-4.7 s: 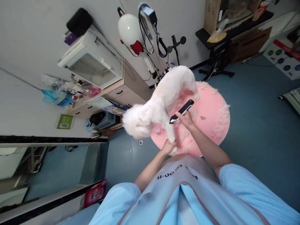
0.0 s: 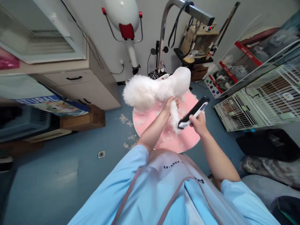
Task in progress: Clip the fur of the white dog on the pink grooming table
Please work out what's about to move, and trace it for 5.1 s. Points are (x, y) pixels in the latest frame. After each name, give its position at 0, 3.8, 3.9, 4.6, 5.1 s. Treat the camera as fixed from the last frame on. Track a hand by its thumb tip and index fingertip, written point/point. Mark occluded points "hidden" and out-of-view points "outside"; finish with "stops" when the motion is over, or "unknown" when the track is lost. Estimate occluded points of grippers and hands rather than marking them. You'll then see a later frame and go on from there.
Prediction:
black and white electric clipper: (194, 112) (179, 133) (183, 130) (190, 104) (183, 118)
right hand: (185, 115)/(188, 116) (178, 136)/(177, 133) (180, 135)/(179, 133) (186, 105)/(185, 108) (180, 118)/(179, 121)

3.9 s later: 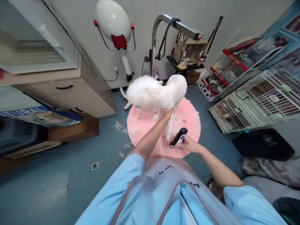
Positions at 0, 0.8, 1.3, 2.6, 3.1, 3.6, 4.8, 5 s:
black and white electric clipper: (179, 137) (184, 110) (178, 125) (170, 121) (168, 128) (179, 129) (177, 115) (177, 113)
white dog: (164, 94) (166, 97) (166, 97) (166, 101) (165, 102) (164, 104) (160, 106) (159, 106)
left hand: (176, 106)/(173, 108) (162, 104)/(167, 108) (158, 108)/(166, 110) (161, 133)/(161, 140) (159, 141)/(166, 144) (163, 147)/(167, 153) (163, 159)/(163, 157) (164, 156)/(164, 154)
right hand: (175, 144)/(175, 141) (180, 112)/(179, 114) (176, 125)/(174, 128) (172, 114)/(169, 121) (169, 121)/(169, 128) (182, 123)/(177, 130) unknown

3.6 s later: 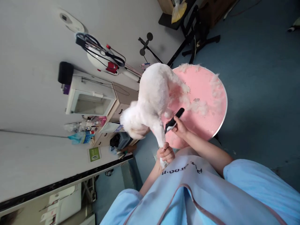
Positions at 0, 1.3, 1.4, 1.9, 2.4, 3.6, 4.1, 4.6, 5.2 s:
black and white electric clipper: (174, 121) (158, 110) (156, 108) (145, 121) (130, 111) (150, 119) (150, 122) (152, 124) (156, 120)
left hand: (164, 141)/(167, 147) (171, 149)/(173, 146) (173, 147)/(174, 144) (176, 142)/(177, 139) (175, 140)/(175, 138) (178, 142)/(177, 140) (178, 142)/(179, 139) (175, 142)/(175, 141) (178, 141)/(179, 141)

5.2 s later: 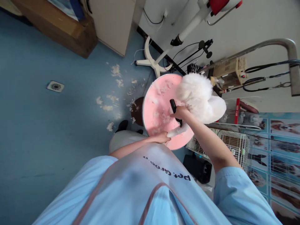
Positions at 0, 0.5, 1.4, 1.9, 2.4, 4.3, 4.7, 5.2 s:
black and white electric clipper: (175, 111) (178, 114) (185, 132) (197, 125) (194, 132) hidden (178, 126) (181, 124)
white dog: (202, 103) (202, 103) (196, 105) (190, 106) (192, 104) (202, 107) (202, 107) (200, 105)
left hand: (169, 140)/(168, 141) (168, 142)/(168, 141) (159, 140)/(162, 138) (156, 142)/(159, 140) (158, 144)/(159, 143) (170, 148)/(167, 151) (171, 146)/(168, 151) (168, 146)/(165, 151)
right hand: (172, 114)/(177, 109) (170, 117)/(176, 116) (183, 138)/(182, 130) (194, 124)/(193, 123) (190, 131)/(187, 130) unknown

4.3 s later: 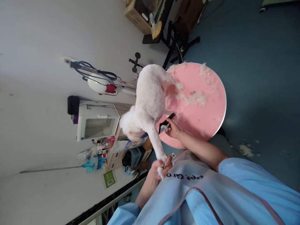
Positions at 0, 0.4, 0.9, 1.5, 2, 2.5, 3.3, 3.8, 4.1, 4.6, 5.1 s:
black and white electric clipper: hidden (162, 134) (169, 122) (168, 123) (171, 111) (169, 116) (173, 97) (170, 97) (171, 94) (165, 81) (154, 67)
white dog: (148, 103) (148, 103) (148, 102) (148, 104) (150, 102) (154, 104) (157, 107) (158, 106) stops
left hand: (164, 163)/(166, 166) (164, 161)/(164, 167) (165, 161)/(165, 167) (167, 166)/(167, 167) (169, 164)/(170, 163) (179, 149)/(178, 152) (182, 143)/(183, 143) (185, 139)/(185, 138) (187, 136)/(187, 135) (187, 130)/(187, 130) (186, 128)/(186, 129)

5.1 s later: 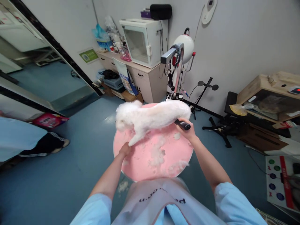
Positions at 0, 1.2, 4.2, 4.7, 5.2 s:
black and white electric clipper: (182, 124) (179, 129) (185, 122) (155, 108) (154, 115)
white dog: (155, 117) (156, 114) (161, 116) (160, 127) (159, 140)
left hand: (132, 145)/(132, 145) (132, 147)/(133, 148) (178, 119)/(182, 122) unknown
right hand: (178, 124)/(179, 120) (171, 130)/(174, 126) (184, 127)/(184, 124) (151, 109)/(155, 110) (150, 118)/(153, 117)

